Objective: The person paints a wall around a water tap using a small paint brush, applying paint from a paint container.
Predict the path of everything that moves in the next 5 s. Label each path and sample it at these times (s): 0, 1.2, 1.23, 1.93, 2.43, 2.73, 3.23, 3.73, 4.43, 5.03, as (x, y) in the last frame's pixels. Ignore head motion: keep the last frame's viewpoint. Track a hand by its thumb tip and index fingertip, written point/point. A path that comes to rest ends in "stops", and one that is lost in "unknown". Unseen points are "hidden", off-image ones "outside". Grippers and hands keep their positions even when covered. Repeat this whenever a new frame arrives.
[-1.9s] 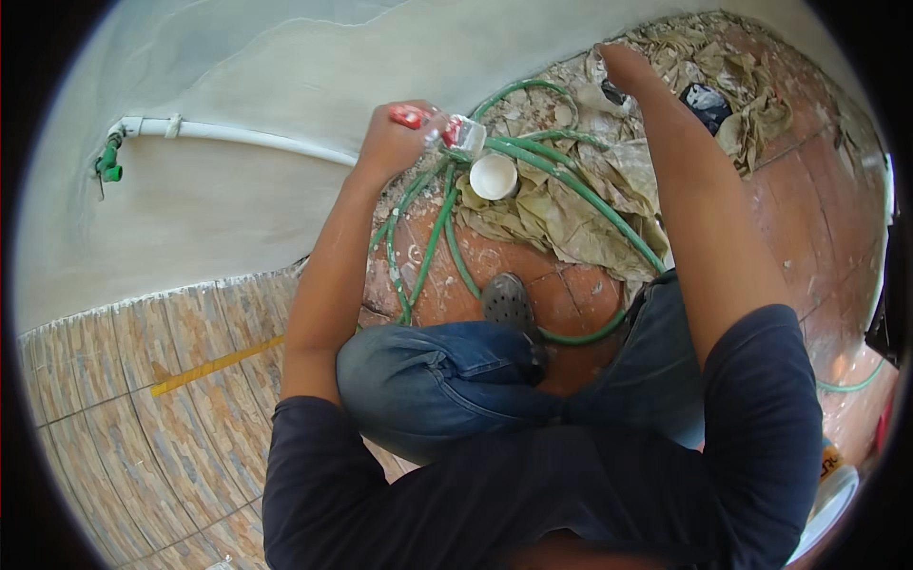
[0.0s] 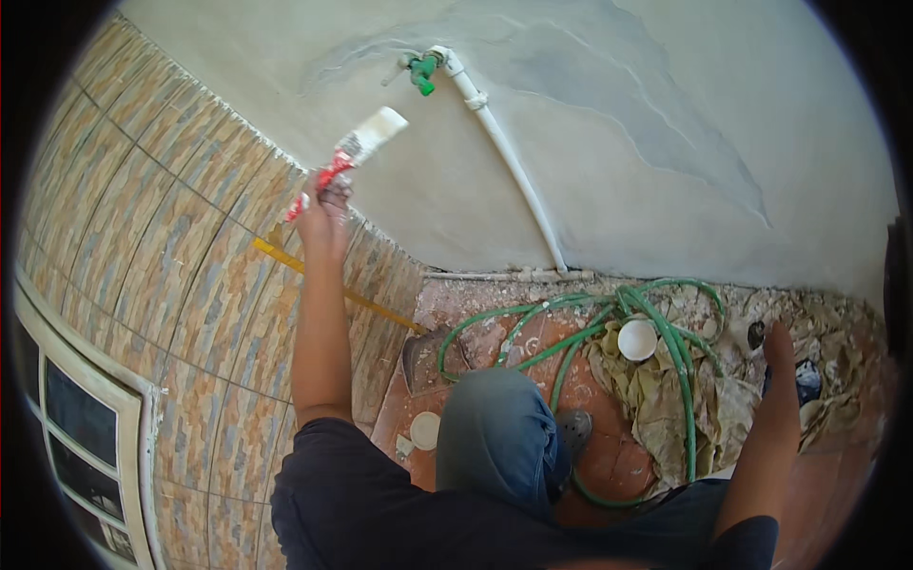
red-handled paint brush: (342, 161) (366, 48) (358, 54) (276, 105) (304, 96) (273, 132) (302, 68) (299, 72) (444, 9) (290, 84)
left hand: (312, 173)/(324, 169) (354, 51)/(356, 53) (346, 55)/(350, 57) (266, 109)/(270, 112) (293, 99)/(296, 101) (264, 127)/(266, 140) (292, 67)/(295, 72) (291, 68)/(293, 75) outside/(430, 4) (286, 80)/(286, 88)

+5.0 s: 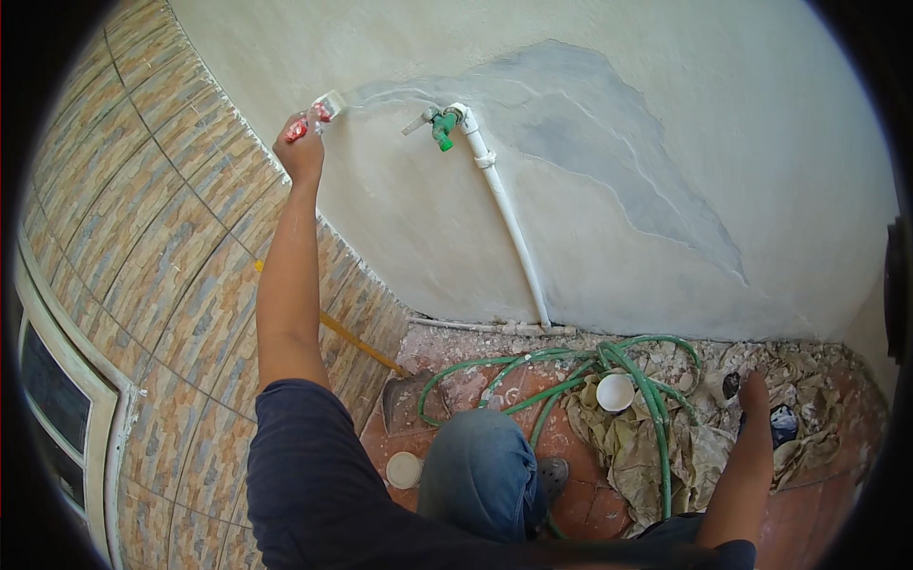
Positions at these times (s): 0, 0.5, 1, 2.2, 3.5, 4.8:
red-handled paint brush: (315, 115) (406, 76) (390, 96) (410, 79) (284, 144) (289, 147)
left hand: (313, 111)/(311, 119) (390, 66)/(389, 73) (382, 76)/(372, 93) (401, 71)/(401, 74) (281, 138)/(281, 144) (280, 143)/(275, 151)

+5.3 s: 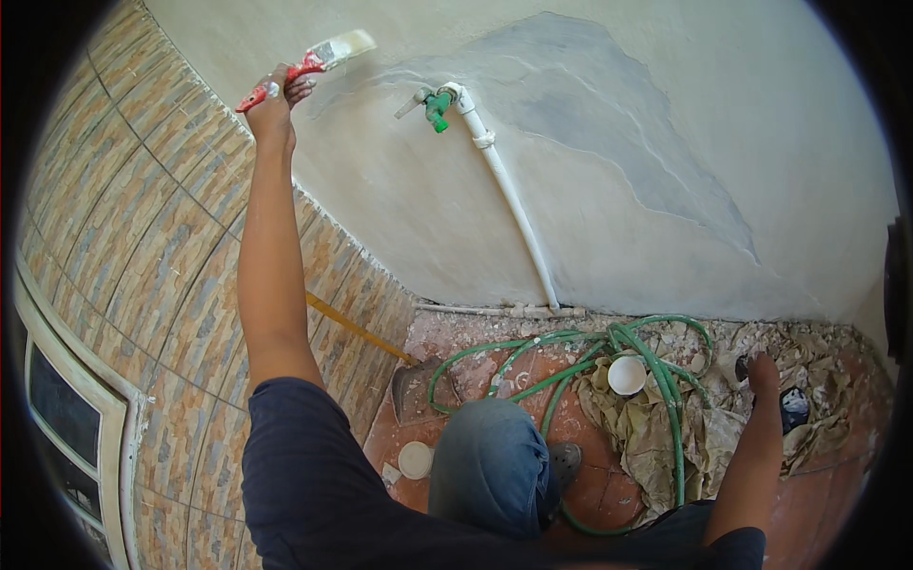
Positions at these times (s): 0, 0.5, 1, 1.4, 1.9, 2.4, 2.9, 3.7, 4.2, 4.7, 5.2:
red-handled paint brush: (310, 64) (631, 230) (637, 360) (630, 369) (610, 339) (608, 339) (609, 336) (544, 106) (597, 104) (665, 179) (502, 24)
left hand: (286, 68)/(292, 69) (636, 241)/(636, 235) (643, 363)/(637, 359) (636, 375)/(632, 369) (611, 325)/(607, 328) (612, 327)/(608, 331) (613, 323)/(609, 325) (512, 97)/(519, 98) (605, 130)/(597, 113) (666, 193)/(664, 182) (506, 35)/(502, 30)
right hand: (750, 362)/(756, 365) (751, 347)/(755, 351) (766, 346)/(765, 335) (761, 344)/(760, 336) (764, 347)/(762, 337) (765, 348)/(762, 333) (762, 343)/(758, 332) (760, 354)/(759, 342) stops

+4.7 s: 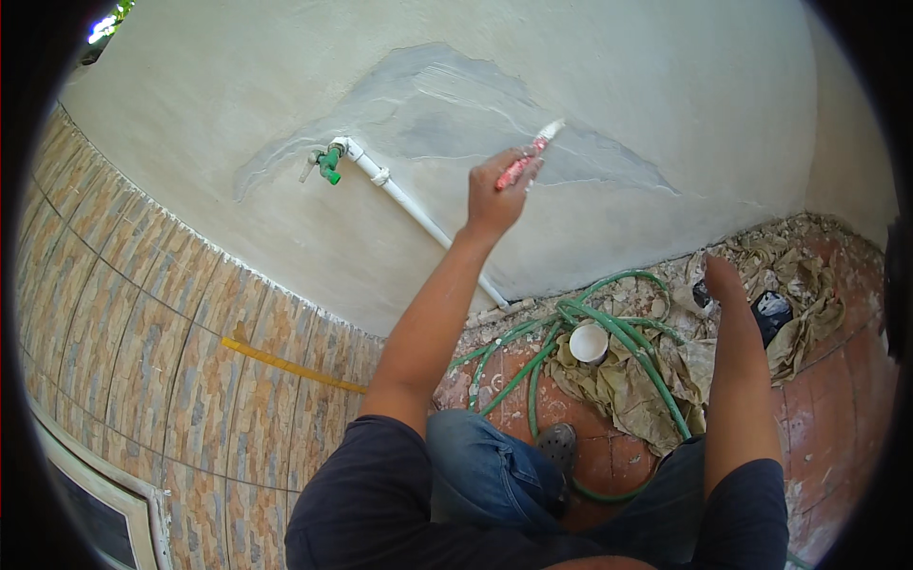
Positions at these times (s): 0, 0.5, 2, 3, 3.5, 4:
red-handled paint brush: (532, 152) (347, 80) (560, 163) (586, 165) (567, 163) (504, 151)
left hand: (537, 164)/(533, 155) (353, 88)/(349, 84) (557, 172)/(555, 162) (595, 186)/(590, 177) (568, 171)/(564, 164) (513, 172)/(507, 162)

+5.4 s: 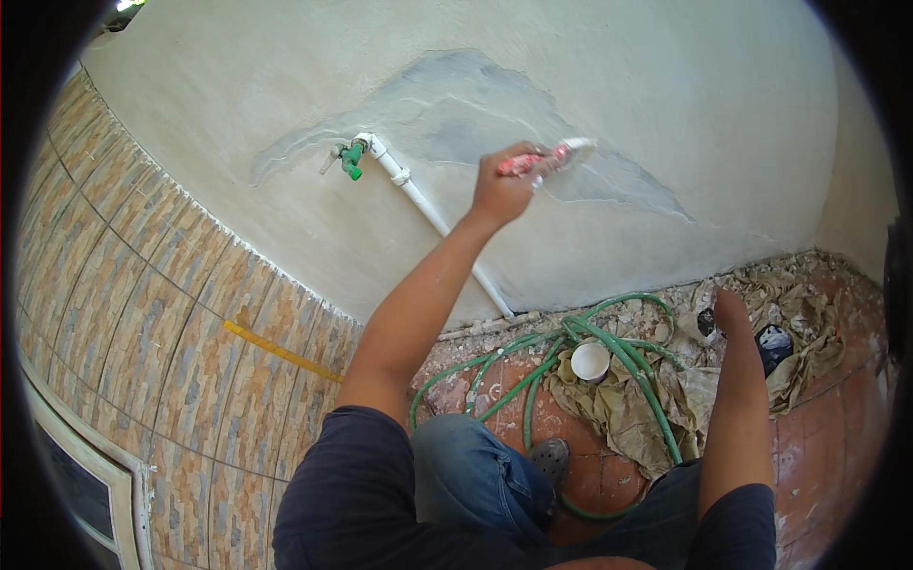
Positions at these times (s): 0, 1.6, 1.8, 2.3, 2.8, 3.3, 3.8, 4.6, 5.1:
red-handled paint brush: (549, 157) (247, 120) (259, 146) (420, 118) (377, 108) (473, 133) (484, 117) (612, 218) (413, 60)
left hand: (551, 163)/(549, 161) (261, 109)/(258, 117) (255, 140)/(254, 145) (418, 114)/(416, 115) (367, 108)/(368, 107) (483, 151)/(478, 144) (486, 115)/(481, 111) (616, 231)/(616, 223) (424, 64)/(419, 60)
right hand: (721, 305)/(718, 297) (718, 307)/(716, 302) (718, 307)/(715, 302) (718, 306)/(715, 299) (725, 307)/(723, 301) (718, 305)/(714, 296) (711, 304)/(718, 304) (722, 305)/(720, 300) (712, 321)/(712, 314)

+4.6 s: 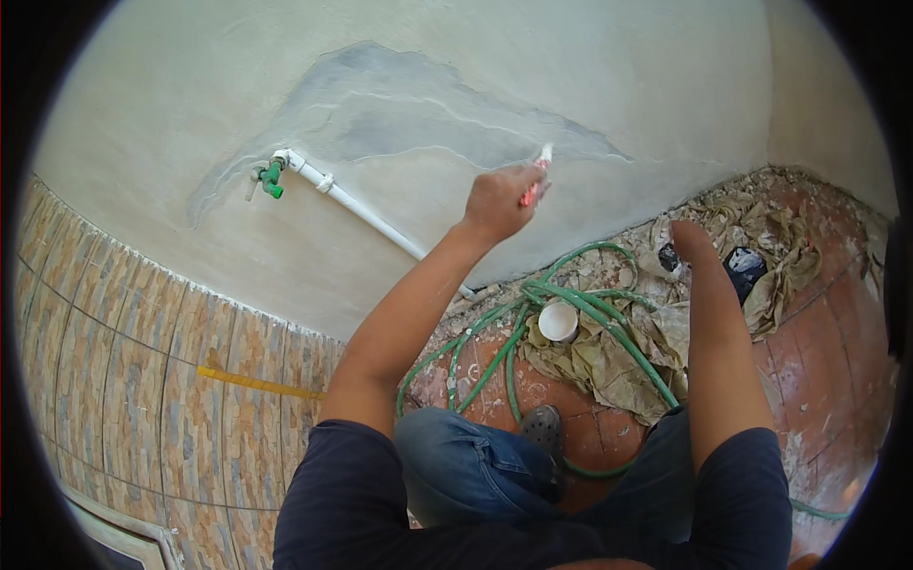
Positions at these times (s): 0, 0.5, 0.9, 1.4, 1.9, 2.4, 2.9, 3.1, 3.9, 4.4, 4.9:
red-handled paint brush: (538, 172) (296, 69) (575, 232) (514, 247) (535, 232) (526, 239) (531, 239) (529, 240) (530, 239) (528, 238) (345, 168)
left hand: (545, 185)/(543, 177) (308, 69)/(302, 67) (578, 240)/(579, 231) (505, 234)/(504, 240) (516, 226)/(519, 230) (507, 233)/(510, 237) (512, 232)/(515, 236) (510, 233)/(513, 236) (514, 232)/(519, 237) (512, 230)/(517, 236) (330, 179)/(332, 177)
right hand: (681, 237)/(678, 233) (674, 255)/(673, 248) (675, 250)/(673, 243) (672, 244)/(684, 247) (679, 246)/(684, 243) (670, 241)/(670, 239) (679, 241)/(679, 235) (675, 239)/(678, 236) (668, 239)/(677, 231) (674, 241)/(678, 229) (674, 232)/(679, 230)

